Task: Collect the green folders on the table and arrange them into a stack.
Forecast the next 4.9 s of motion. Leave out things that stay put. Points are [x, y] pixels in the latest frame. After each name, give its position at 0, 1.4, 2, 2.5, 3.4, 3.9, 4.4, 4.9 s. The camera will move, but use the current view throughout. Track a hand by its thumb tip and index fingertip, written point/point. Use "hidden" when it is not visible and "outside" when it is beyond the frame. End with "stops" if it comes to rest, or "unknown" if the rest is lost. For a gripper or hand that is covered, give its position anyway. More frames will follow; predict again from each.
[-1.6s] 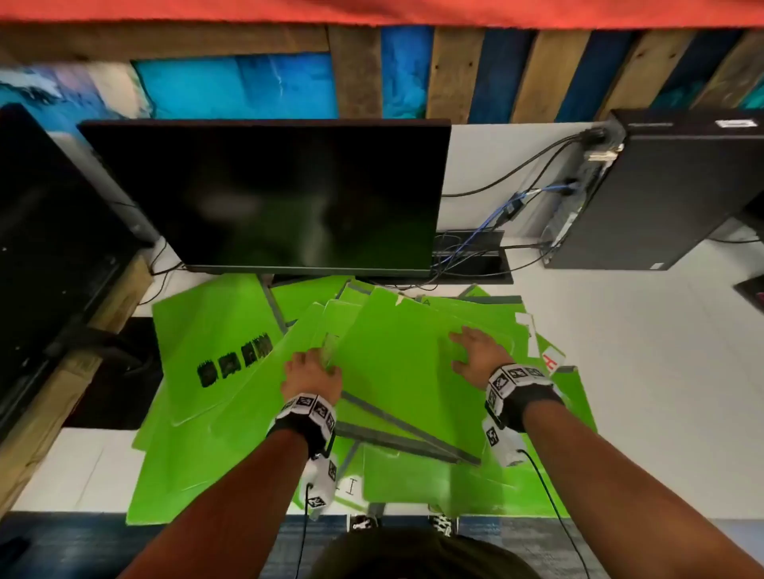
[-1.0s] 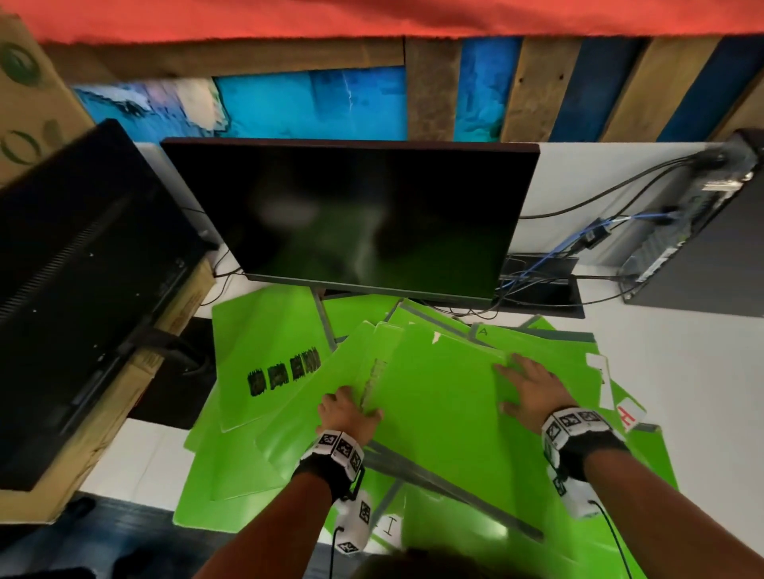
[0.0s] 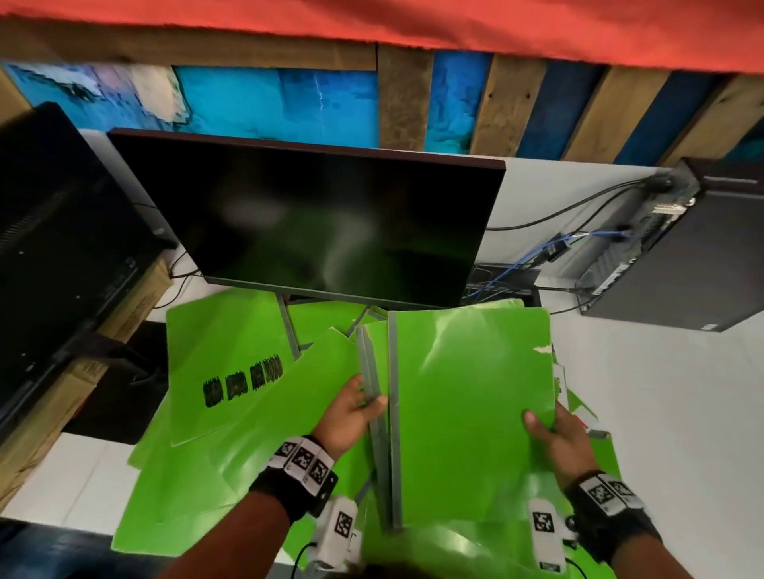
stack of green folders: [466, 415] [497, 421] [464, 433] [538, 423] [447, 445] [397, 448] [361, 456] [357, 451]
green folder marked A: [507, 375] [507, 375] [507, 375] [507, 375] [507, 375] [507, 375] [495, 412] [511, 446]
green folder with grey spine: hidden [351, 389] [351, 389] [379, 401] [347, 378] hidden hidden hidden
left hand: [386, 398]/[382, 376] [429, 433]/[455, 357] [404, 394]/[411, 355] [424, 402]/[450, 362] [409, 391]/[399, 384] [357, 407]/[329, 365] [319, 407]/[299, 403] [304, 405]/[296, 408]
right hand: [517, 406]/[525, 394] [546, 419]/[544, 422] [516, 412]/[526, 400] [596, 440]/[591, 423] [500, 436]/[511, 433] [456, 441]/[480, 394] [437, 417]/[444, 395] [542, 463]/[580, 456]

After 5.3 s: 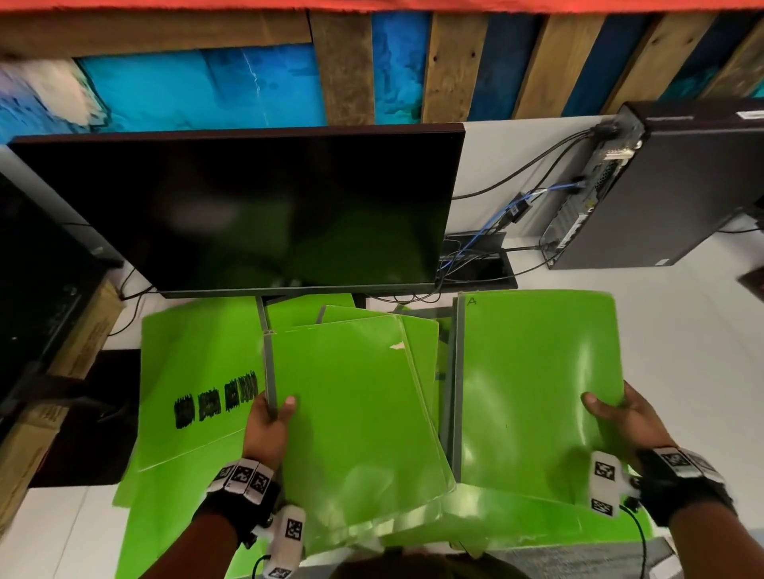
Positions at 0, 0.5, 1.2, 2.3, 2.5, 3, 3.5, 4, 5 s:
stack of green folders: [352, 424] [335, 430] [344, 429] [287, 415] [305, 412] [334, 405] [360, 437] [376, 420] [362, 421]
green folder marked A: [540, 394] [457, 428] hidden hidden hidden hidden hidden hidden hidden
green folder with grey spine: hidden hidden [498, 424] [492, 455] [490, 458] [554, 370] [421, 332] [426, 405] hidden
left hand: [292, 397]/[286, 400] [303, 393]/[299, 396] [290, 425]/[274, 421] [234, 403]/[226, 412] [248, 392]/[238, 397] [279, 388]/[265, 381] [320, 411]/[307, 373] [325, 434]/[297, 397] [314, 408]/[298, 408]
right hand: [579, 399]/[582, 382] [491, 412]/[496, 389] [398, 404]/[412, 372] [536, 445]/[572, 474] [535, 452]/[557, 474] [626, 341]/[629, 326] [467, 271]/[469, 243] [466, 365]/[476, 357] [424, 359]/[426, 340]

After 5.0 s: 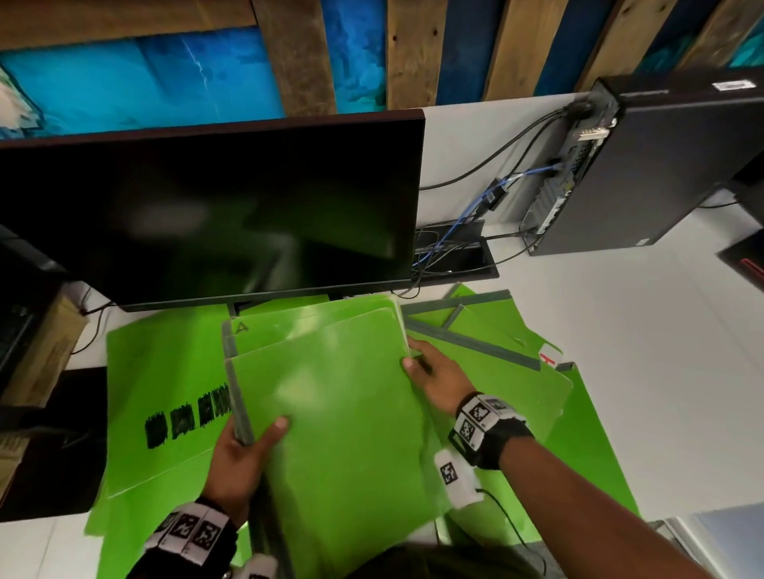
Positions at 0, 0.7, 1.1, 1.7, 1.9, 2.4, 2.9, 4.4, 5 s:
stack of green folders: [340, 430] [271, 436] [248, 437] [167, 496] [166, 505] [189, 482] [233, 464] [389, 434] [385, 438]
green folder with grey spine: [507, 388] [472, 415] [480, 391] [361, 445] [355, 431] [359, 448] [376, 452] [407, 440] hidden
left hand: [288, 421]/[272, 421] [204, 427]/[194, 430] [181, 434]/[177, 426] [77, 503]/[77, 496] [75, 517]/[72, 509] [110, 486]/[109, 473] [165, 454]/[159, 452] [360, 427]/[344, 383] [329, 427]/[314, 393]
right hand: [403, 360]/[405, 339] [516, 383]/[571, 382] [550, 325]/[557, 299] [399, 351]/[406, 322] [405, 352]/[428, 334] [387, 383]/[405, 376] [388, 398]/[411, 386] [402, 337]/[385, 289] [421, 370]/[442, 341]

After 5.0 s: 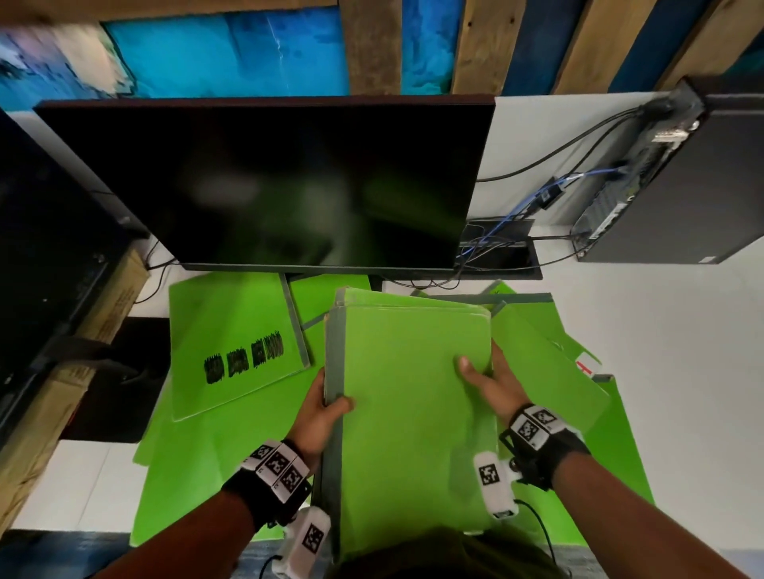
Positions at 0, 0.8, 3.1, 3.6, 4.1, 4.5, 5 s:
stack of green folders: [412, 418] [374, 416] [324, 392] [321, 402] [348, 428] [356, 421] [345, 430]
green folder with grey spine: [543, 364] [543, 364] hidden [397, 355] [352, 391] [363, 402] hidden
left hand: [359, 399]/[349, 365] [319, 350]/[286, 302] [272, 349]/[246, 361] [261, 345]/[263, 357] [305, 392]/[276, 362] [303, 395]/[280, 366] [295, 401]/[272, 366]
right hand: [454, 358]/[477, 333] [424, 350]/[438, 320] unknown

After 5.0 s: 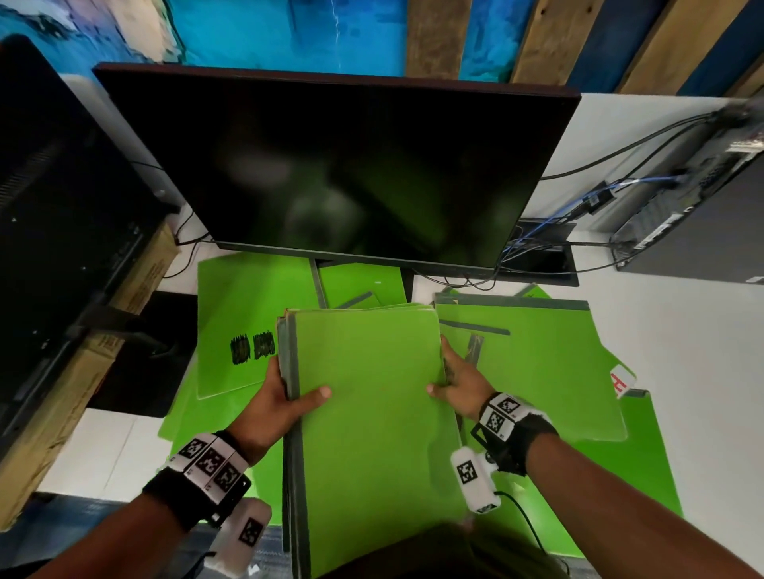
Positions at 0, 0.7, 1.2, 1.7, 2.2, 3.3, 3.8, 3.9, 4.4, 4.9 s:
stack of green folders: [376, 424] [338, 425] [319, 415] [267, 416] [262, 422] [258, 445] [264, 441] [273, 432] [357, 394] [410, 445]
green folder labelled I.T: [456, 352] [443, 373] [522, 401] [472, 420] [460, 427] [445, 458] [464, 460] [498, 445] [645, 348] [455, 400]
left hand: [332, 391]/[307, 353] [286, 391]/[265, 353] [268, 384]/[247, 349] [202, 393]/[184, 361] [196, 398]/[184, 376] [187, 424]/[172, 401] [200, 418]/[190, 391] [209, 412]/[200, 384] [312, 354]/[291, 325] [368, 380]/[354, 343]
right hand: [428, 391]/[442, 337] [444, 380]/[465, 366] [573, 321]/[574, 309] [475, 346]/[485, 333] [462, 371]/[469, 330] [452, 394]/[478, 363] [478, 386]/[499, 354] [515, 374]/[535, 341] [658, 306]/[639, 268] [400, 389]/[363, 343]

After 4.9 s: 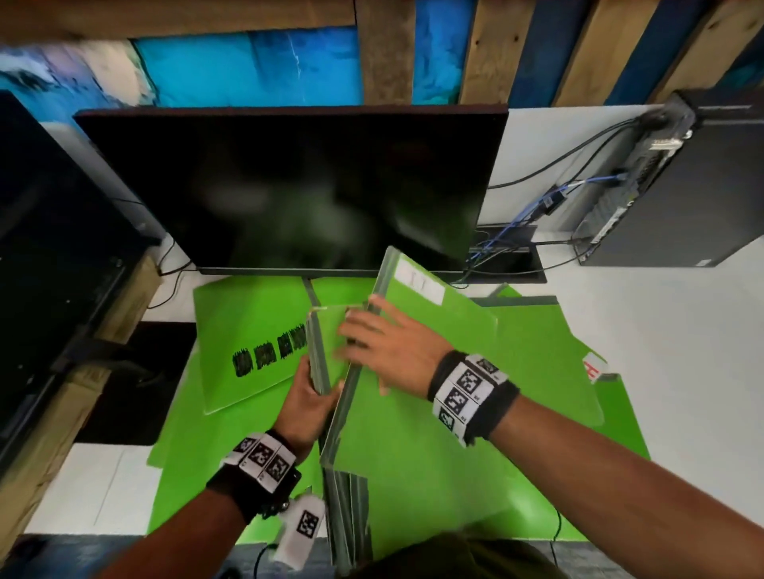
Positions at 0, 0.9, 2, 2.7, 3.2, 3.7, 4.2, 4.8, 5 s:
stack of green folders: [394, 442] [400, 430] [377, 419] [386, 413] [387, 408] [388, 406] [403, 415] [397, 418] [394, 420]
green folder labelled I.T: [418, 382] [417, 424] hidden hidden hidden hidden hidden hidden hidden
green folder with grey spine: [537, 352] [537, 352] [537, 352] [516, 355] [524, 353] [566, 361] [437, 406] hidden hidden
left hand: [350, 384]/[335, 351] [360, 381]/[330, 355] [328, 387]/[311, 359] [326, 370]/[317, 355] [327, 366]/[317, 359] [338, 365]/[321, 349] [360, 386]/[332, 345] [351, 397]/[330, 355] [364, 385]/[339, 348]
right hand: [381, 390]/[342, 349] [447, 394]/[487, 368] [452, 372]/[475, 377] [549, 354]/[583, 347] [569, 339]/[586, 335] [610, 298]/[609, 249] [419, 331]/[405, 290] [442, 358]/[456, 353] [434, 359]/[452, 345]

